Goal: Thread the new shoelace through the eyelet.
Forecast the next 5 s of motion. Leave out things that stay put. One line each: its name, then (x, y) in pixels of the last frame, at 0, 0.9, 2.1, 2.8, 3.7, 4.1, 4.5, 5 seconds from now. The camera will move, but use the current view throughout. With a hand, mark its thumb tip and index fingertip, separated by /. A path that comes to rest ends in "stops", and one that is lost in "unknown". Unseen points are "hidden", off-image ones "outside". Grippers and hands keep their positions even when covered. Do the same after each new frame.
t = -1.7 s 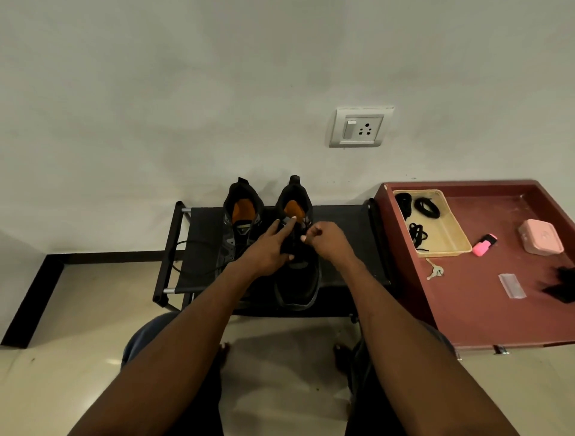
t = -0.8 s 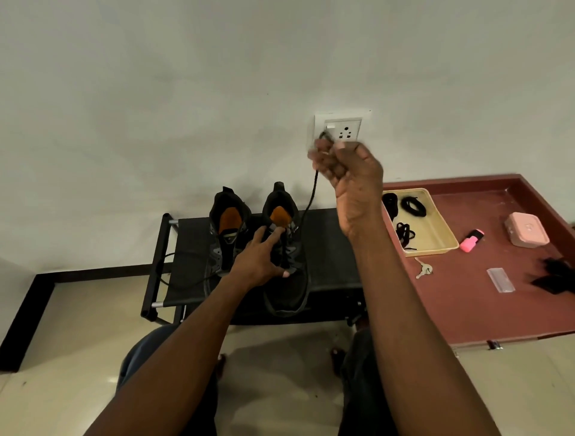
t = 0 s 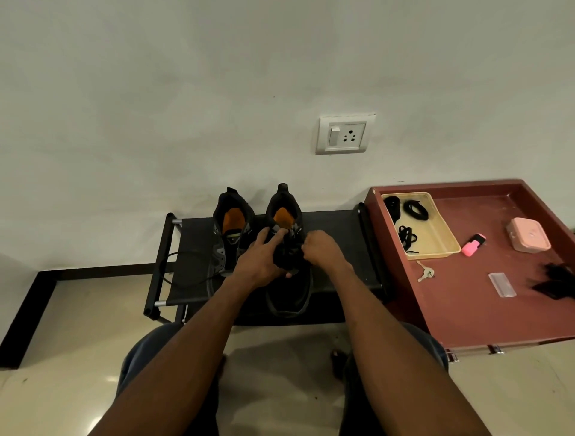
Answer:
black shoelace: (298, 246) (317, 191) (286, 220) (283, 227) (287, 227) (290, 239) stops
left hand: (290, 273)/(284, 227) (289, 277)/(282, 228) (272, 224)/(281, 216) (262, 220)/(266, 223) (282, 217)/(286, 218) (280, 233)/(280, 234) (288, 235)/(286, 233) (287, 231)/(288, 232)
right hand: (306, 247)/(306, 254) (340, 144)/(349, 136) (289, 195)/(283, 191) (293, 219)/(294, 220) (293, 219)/(291, 218) (306, 234)/(292, 222) (303, 237)/(294, 223) (299, 239)/(297, 224)

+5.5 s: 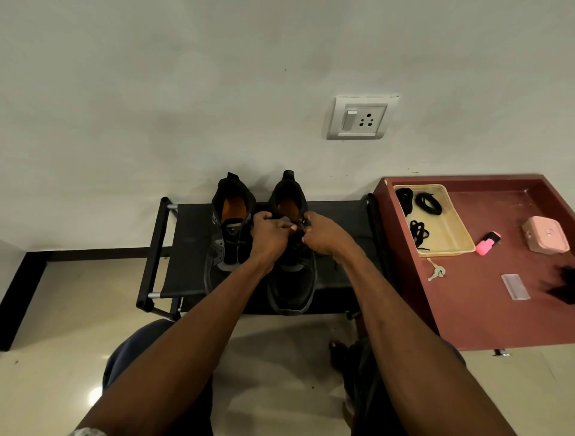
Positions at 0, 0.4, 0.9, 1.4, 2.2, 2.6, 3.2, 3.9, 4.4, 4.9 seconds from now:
black shoelace: (298, 230) (299, 233) (291, 232) (298, 230) (297, 232) (297, 231) (298, 235) (347, 168) (304, 231) (307, 231)
left hand: (295, 227)/(277, 216) (292, 234)/(294, 233) (278, 217)/(282, 219) (291, 224)/(290, 222) (287, 225)/(286, 226) (294, 227)/(290, 225) (283, 244)/(289, 209) (288, 249)/(288, 212) stops
right hand: (304, 235)/(300, 225) (301, 238)/(300, 227) (303, 229)/(296, 225) (309, 229)/(300, 217) (304, 228)/(301, 223) (303, 228)/(298, 223) (300, 233)/(306, 236) (417, 110)/(412, 105) (306, 236)/(307, 228) (311, 235)/(316, 235)

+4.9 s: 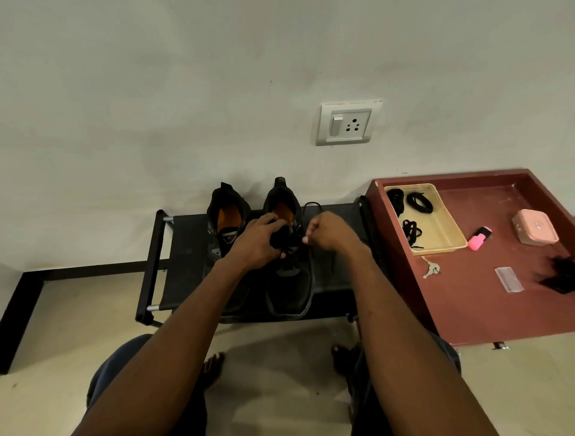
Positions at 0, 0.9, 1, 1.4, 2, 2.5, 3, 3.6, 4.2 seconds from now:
black shoelace: (302, 236) (359, 166) (360, 165) (371, 173) (297, 249) (267, 240) (279, 245) (283, 240) (283, 240)
left hand: (283, 255)/(284, 220) (288, 260)/(282, 218) (288, 260)/(281, 218) (289, 259)/(282, 218) (267, 237)/(281, 223) (261, 215)/(282, 227) (255, 239)/(259, 241) (269, 236)/(269, 237) (269, 227)/(269, 226)
right hand: (306, 240)/(311, 239) (415, 91)/(432, 85) (421, 88)/(438, 84) (435, 126)/(445, 120) (304, 252)/(312, 257) (280, 215)/(274, 217) (310, 242)/(306, 221) (292, 240)/(295, 228) (293, 232)/(288, 237)

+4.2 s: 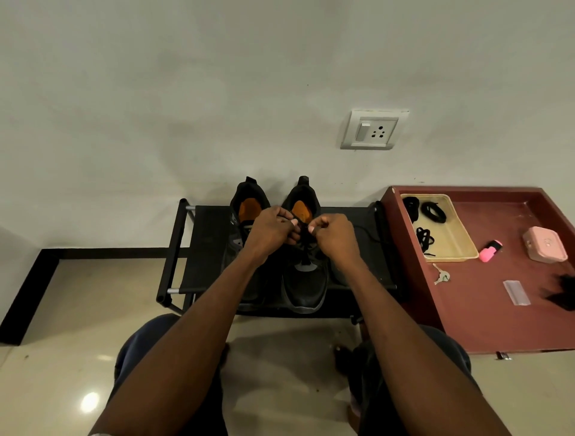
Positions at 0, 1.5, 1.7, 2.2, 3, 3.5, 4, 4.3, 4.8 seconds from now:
left hand: (292, 222)/(292, 221) (291, 240)/(300, 214) (286, 237)/(296, 211) (289, 238)/(290, 226) (285, 244)/(294, 226) (291, 245)/(299, 229) (287, 243)/(295, 224) (295, 245)/(304, 235) (296, 241)/(298, 227)

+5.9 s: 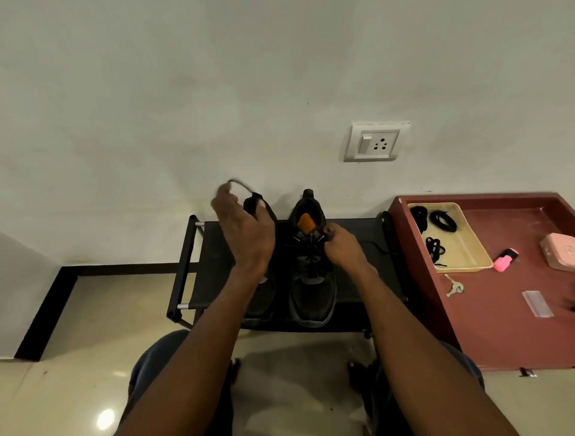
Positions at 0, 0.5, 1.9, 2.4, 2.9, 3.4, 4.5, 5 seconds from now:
black shoelace: (254, 194) (305, 242) (310, 253) (311, 236) (298, 233) (312, 231) (305, 238) (301, 239)
left hand: (260, 200)/(233, 185) (296, 230)/(299, 242) (281, 231)/(280, 217) (296, 218)/(310, 224) (272, 229)/(278, 229) (289, 230)/(294, 230) (289, 238)/(297, 224) (289, 247)/(300, 245)
right hand: (330, 241)/(323, 235) (326, 240)/(322, 222) (315, 261)/(323, 258) (318, 214)/(307, 209) (361, 223)/(370, 215) (333, 230)/(333, 233) (317, 234)/(312, 239) (307, 238)/(303, 237)

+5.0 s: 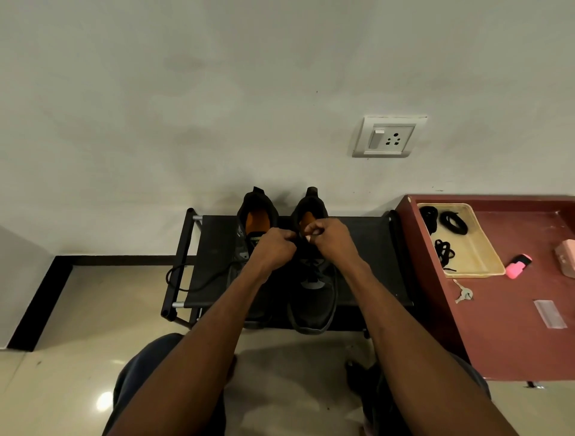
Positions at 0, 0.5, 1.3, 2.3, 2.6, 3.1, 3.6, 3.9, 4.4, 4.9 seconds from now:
black shoelace: (304, 239) (304, 242) (257, 169) (285, 206) (279, 194) (247, 188) (305, 258) (312, 239) (322, 213) (308, 235)
left hand: (290, 248)/(302, 245) (298, 241)/(301, 243) (183, 109)/(183, 102) (275, 180)/(279, 204) (252, 138)/(255, 165) (213, 155)/(208, 170) (306, 274)/(299, 274) (292, 247)/(293, 228) (246, 233)/(244, 238) (304, 227)/(303, 227)
right hand: (310, 238)/(306, 237) (310, 242)/(309, 240) (301, 261)/(312, 225) (302, 260)/(317, 229) (302, 258)/(318, 228) (301, 262)/(318, 230) (308, 252)/(312, 260) (323, 210)/(320, 203) (367, 203)/(365, 200) (312, 223)/(313, 226)

